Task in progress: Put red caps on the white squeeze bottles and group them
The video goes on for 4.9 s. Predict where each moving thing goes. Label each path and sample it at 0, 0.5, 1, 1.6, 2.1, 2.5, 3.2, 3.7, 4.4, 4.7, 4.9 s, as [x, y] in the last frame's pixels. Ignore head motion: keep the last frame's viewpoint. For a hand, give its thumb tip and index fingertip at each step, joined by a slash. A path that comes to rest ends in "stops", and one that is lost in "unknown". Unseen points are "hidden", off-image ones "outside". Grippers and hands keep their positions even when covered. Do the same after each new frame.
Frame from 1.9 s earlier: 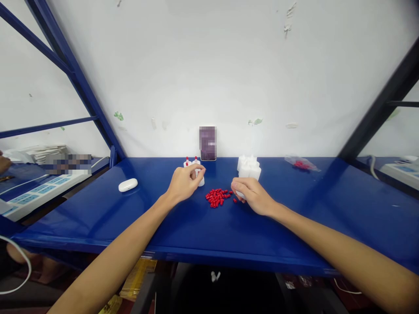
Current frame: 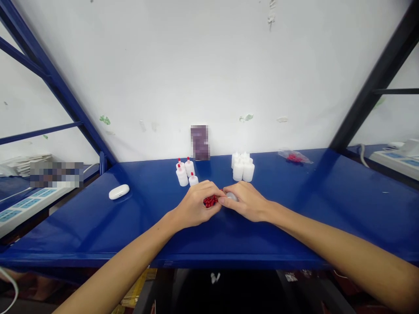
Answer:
white nozzle top: [230, 197] [209, 172] [193, 171] hidden hidden hidden hidden hidden hidden hidden hidden
small red cap: [210, 183] [201, 172] [189, 167] hidden hidden hidden hidden hidden hidden hidden hidden
white nozzle top: hidden hidden hidden hidden hidden hidden [229, 195] [227, 199] [183, 169] [186, 167] hidden
small red cap: hidden hidden hidden hidden hidden [204, 195] [220, 194] [203, 179] [183, 161] hidden hidden
left hand: [223, 201]/[225, 201] [204, 176]/[206, 173] [191, 169]/[193, 166] [206, 186]/[213, 184] [203, 196]/[201, 198] [202, 197]/[202, 198] [217, 196]/[219, 194] [222, 201]/[225, 200] [186, 165]/[187, 162] [187, 167]/[191, 160] [192, 179]/[189, 181]
right hand: [216, 199]/[233, 206] [221, 187]/[233, 199] [222, 186]/[235, 200] [221, 187]/[234, 199] [221, 189]/[235, 199] [223, 186]/[226, 195] [219, 198]/[225, 196] [221, 197]/[230, 204] [230, 186]/[226, 187] [229, 187]/[225, 187] [228, 189]/[226, 193]

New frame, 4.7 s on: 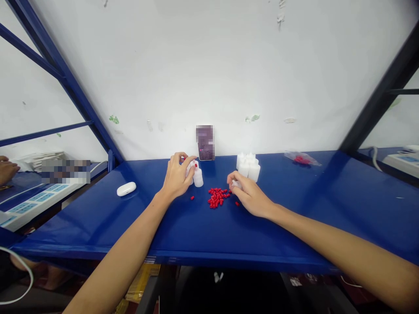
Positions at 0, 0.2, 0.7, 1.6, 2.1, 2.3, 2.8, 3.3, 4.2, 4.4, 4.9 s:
white nozzle top: [235, 183] [235, 185] [236, 188] [240, 194] [191, 191] stops
small red cap: hidden hidden [206, 190] [235, 189] [190, 185] [190, 186] [190, 186] hidden hidden hidden hidden
white nozzle top: hidden hidden hidden hidden hidden [246, 185] [250, 187] [238, 187] [224, 189] [187, 181] [189, 186]
small red cap: [237, 203] [237, 203] [237, 203] [237, 203] [237, 203] [237, 203] [238, 205] [228, 186] [216, 182] [184, 177] [186, 179]
left hand: [193, 167]/[196, 159] [197, 179]/[194, 180] [208, 192]/[204, 196] [242, 191]/[242, 191] [194, 187]/[192, 189] [191, 189]/[191, 186] [237, 208]/[237, 202] [229, 187]/[227, 184] [219, 183]/[217, 186] [189, 177]/[185, 179] [191, 183]/[190, 180]
right hand: [234, 187]/[230, 187] [233, 189]/[231, 193] [234, 184]/[236, 197] [233, 182]/[234, 179] [228, 184]/[233, 193] [228, 185]/[240, 191] [244, 181]/[239, 187] [234, 183]/[229, 187] [229, 189]/[226, 179] [231, 186]/[227, 182] [232, 184]/[230, 187]

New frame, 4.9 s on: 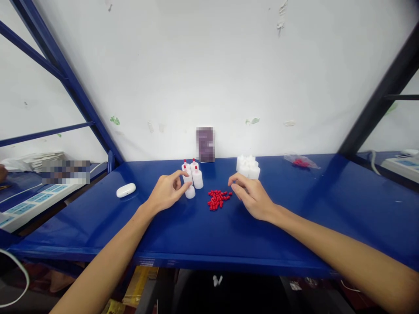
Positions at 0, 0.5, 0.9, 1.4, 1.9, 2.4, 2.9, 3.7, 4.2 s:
white nozzle top: hidden [235, 205] [235, 204] [242, 202] [246, 199] [244, 198] [243, 200] [188, 181] [189, 186]
small red cap: hidden hidden [211, 201] [228, 193] [239, 190] [239, 189] [235, 191] [184, 175] [187, 178]
left hand: [191, 185]/[190, 181] [206, 205]/[208, 203] [208, 206]/[208, 205] [229, 197]/[229, 195] [239, 194]/[240, 191] [240, 193]/[239, 190] [241, 195]/[242, 193] [186, 175]/[184, 178] [190, 181]/[189, 180]
right hand: [233, 186]/[230, 189] [234, 205]/[228, 209] [231, 208]/[228, 213] [233, 187]/[230, 198] [237, 179]/[235, 195] [236, 182]/[235, 194] [237, 191]/[238, 181] [263, 158]/[261, 151] [254, 163]/[249, 159]

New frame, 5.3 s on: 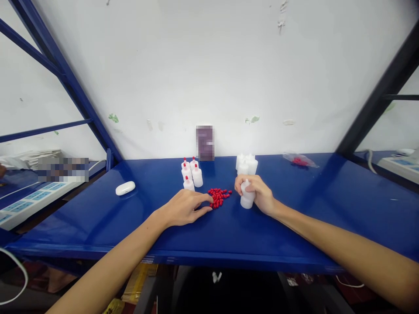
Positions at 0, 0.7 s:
white squeeze bottle: [247, 195] [242, 204]
right hand: [245, 190]/[242, 195] [236, 201]/[233, 205]

